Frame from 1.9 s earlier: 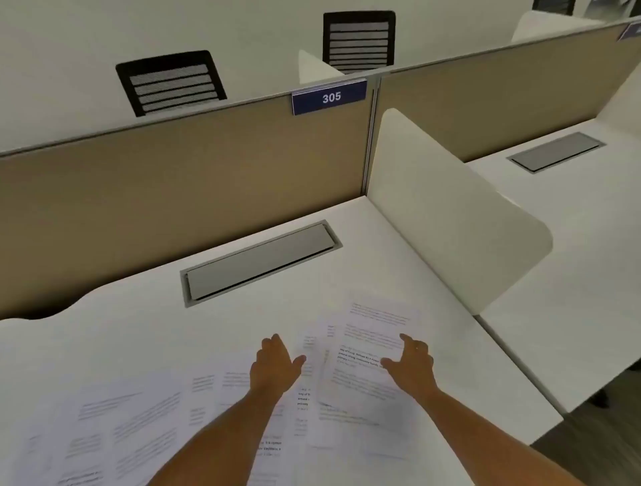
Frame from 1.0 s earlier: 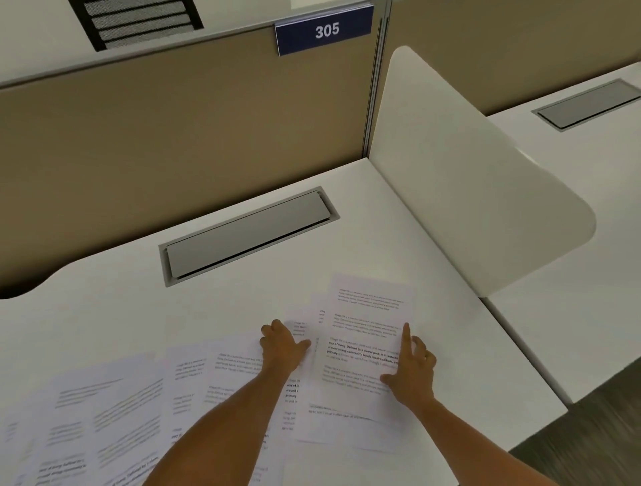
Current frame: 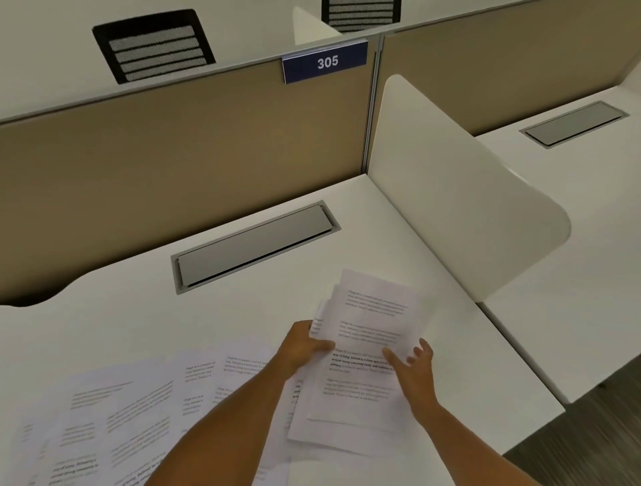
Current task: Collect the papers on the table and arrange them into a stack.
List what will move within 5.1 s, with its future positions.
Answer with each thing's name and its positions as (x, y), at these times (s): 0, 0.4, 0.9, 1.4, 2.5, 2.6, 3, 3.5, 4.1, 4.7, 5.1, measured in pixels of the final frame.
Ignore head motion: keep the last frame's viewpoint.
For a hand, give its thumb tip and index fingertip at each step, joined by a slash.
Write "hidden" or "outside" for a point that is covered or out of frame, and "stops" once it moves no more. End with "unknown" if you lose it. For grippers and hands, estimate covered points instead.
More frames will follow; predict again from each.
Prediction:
stack of printed papers: (359, 361) (351, 347) (298, 358) (251, 423) (227, 419) (225, 421) (222, 422) (223, 416) (248, 433) (226, 423) (224, 423)
left hand: (336, 346)/(332, 332) (314, 344)/(311, 327) (252, 363)/(249, 347) (205, 412)/(201, 394) (192, 416)/(175, 412) (188, 416)/(170, 410) (195, 413)/(183, 404) (184, 424)/(182, 403) (212, 443)/(204, 421) (192, 428)/(181, 415) (190, 430)/(180, 419)
right hand: (380, 353)/(416, 338) (385, 356)/(383, 341) (333, 365)/(334, 354) (291, 410)/(293, 397) (248, 406)/(266, 381) (249, 406)/(264, 379) (245, 415)/(257, 391) (243, 389)/(268, 380) (275, 436)/(295, 411) (250, 413)/(251, 403) (250, 411)/(249, 399)

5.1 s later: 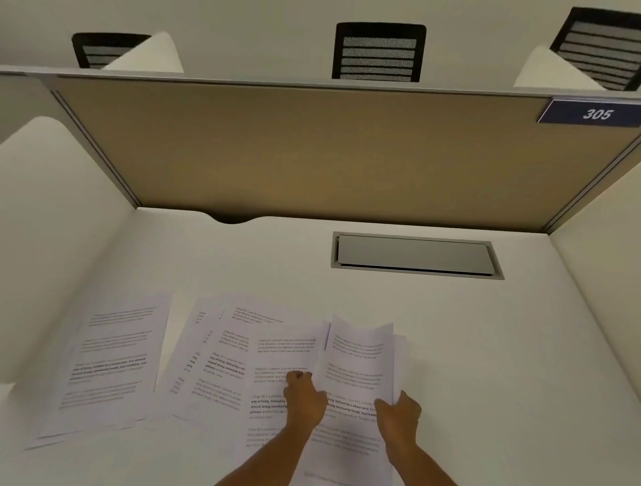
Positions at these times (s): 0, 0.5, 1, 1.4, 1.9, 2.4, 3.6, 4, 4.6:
stack of printed papers: (351, 404) (356, 406) (327, 395) (298, 391) (297, 397) (297, 395) (268, 430) (246, 408) (231, 362)
left hand: (322, 392)/(312, 377) (330, 397)/(319, 373) (296, 394)/(275, 368) (261, 392)/(253, 373) (260, 392)/(249, 379) (266, 389)/(256, 373) (237, 442)/(229, 417) (212, 405)/(210, 386) (202, 352)/(207, 338)
right hand: (379, 408)/(378, 396) (380, 408)/(393, 395) (355, 385)/(362, 369) (326, 382)/(328, 369) (326, 386)/(336, 376) (322, 392)/(335, 373) (298, 435)/(303, 417) (274, 409)/(280, 397) (249, 364)/(266, 357)

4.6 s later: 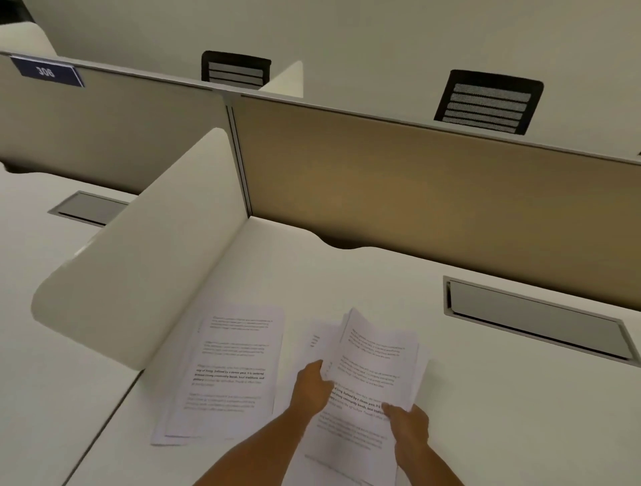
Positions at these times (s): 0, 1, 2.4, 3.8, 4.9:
stack of printed papers: (358, 401) (352, 399) (355, 414) (239, 372) (226, 373)
left hand: (331, 384)/(331, 369) (318, 380)/(310, 361) (326, 415)/(324, 386) (212, 365)/(202, 358) (199, 374)/(178, 358)
right hand: (378, 408)/(389, 403) (368, 404)/(393, 407) (393, 416)/(394, 399) (267, 357)/(280, 343) (246, 346)/(265, 339)

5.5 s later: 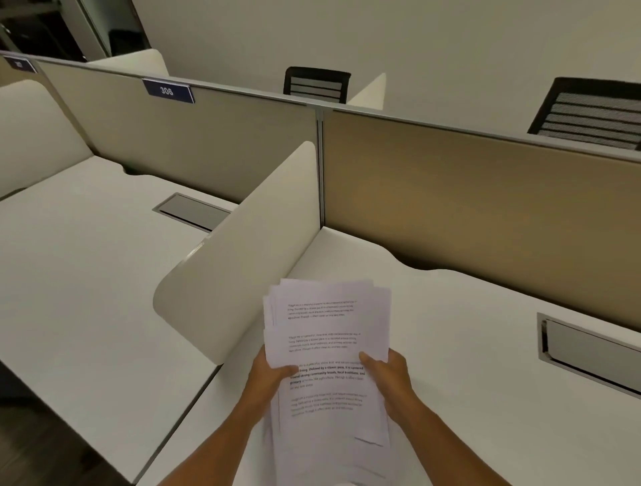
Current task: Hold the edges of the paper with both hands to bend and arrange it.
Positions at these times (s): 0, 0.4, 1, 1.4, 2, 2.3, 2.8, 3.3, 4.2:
stack of printed papers: (327, 376) (419, 398) outside outside outside outside outside outside outside
left hand: (301, 373)/(291, 347) (383, 396)/(370, 369) outside outside outside outside outside outside outside
right hand: (361, 356)/(364, 344) (461, 401)/(463, 392) outside outside outside outside outside outside outside

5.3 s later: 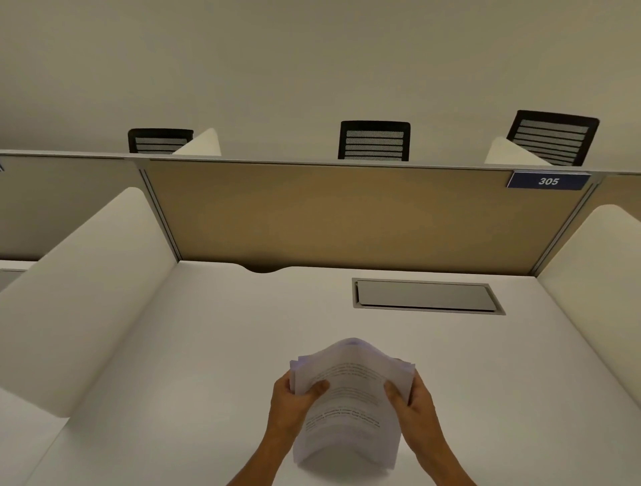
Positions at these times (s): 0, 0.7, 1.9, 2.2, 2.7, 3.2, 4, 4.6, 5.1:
stack of printed papers: (351, 403) (355, 403) (351, 416) (346, 408) (340, 414) (341, 422) (344, 404) (343, 406) (348, 416)
left hand: (330, 381)/(321, 368) (318, 370)/(316, 370) (298, 401)/(304, 402) (289, 402)/(294, 394) (285, 411)/(291, 401) (287, 424)/(288, 413) (295, 422)/(294, 413) (298, 424)/(291, 415) (298, 434)/(303, 421)
right hand: (386, 379)/(387, 363) (389, 384)/(383, 383) (411, 434)/(409, 421) (399, 417)/(392, 407) (396, 416)/(386, 406) (393, 430)/(386, 414) (392, 426)/(388, 419) (389, 429)/(390, 422) (389, 427)/(394, 418)

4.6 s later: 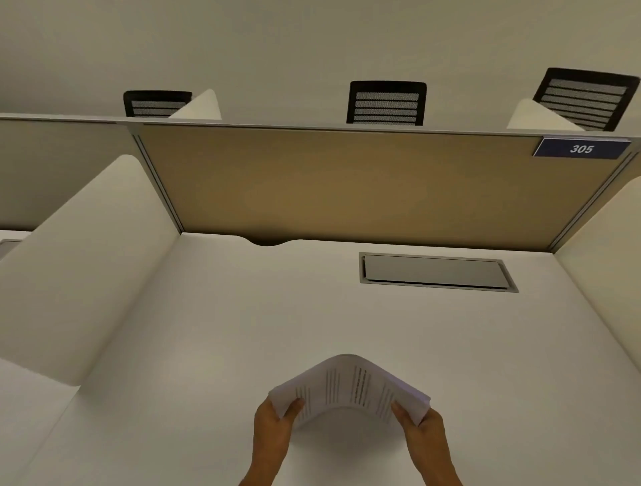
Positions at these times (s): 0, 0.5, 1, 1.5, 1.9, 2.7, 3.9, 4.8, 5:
stack of printed papers: (348, 384) (353, 394) (351, 391) (348, 386) (345, 393) (356, 375) (347, 354) (346, 359) (346, 368)
left hand: (302, 401)/(296, 392) (303, 410)/(307, 399) (300, 412)/(311, 386) (295, 414)/(299, 394) (290, 429)/(289, 420) (294, 376)/(273, 344) (323, 336)/(318, 328) (317, 352)/(322, 345) (315, 349)/(319, 342)
right hand: (394, 407)/(396, 401) (394, 406)/(400, 397) (393, 413)/(398, 400) (394, 416)/(399, 406) (388, 429)/(394, 416) (419, 367)/(416, 376) (394, 328)/(386, 320) (380, 355)/(372, 354) (383, 353)/(379, 361)

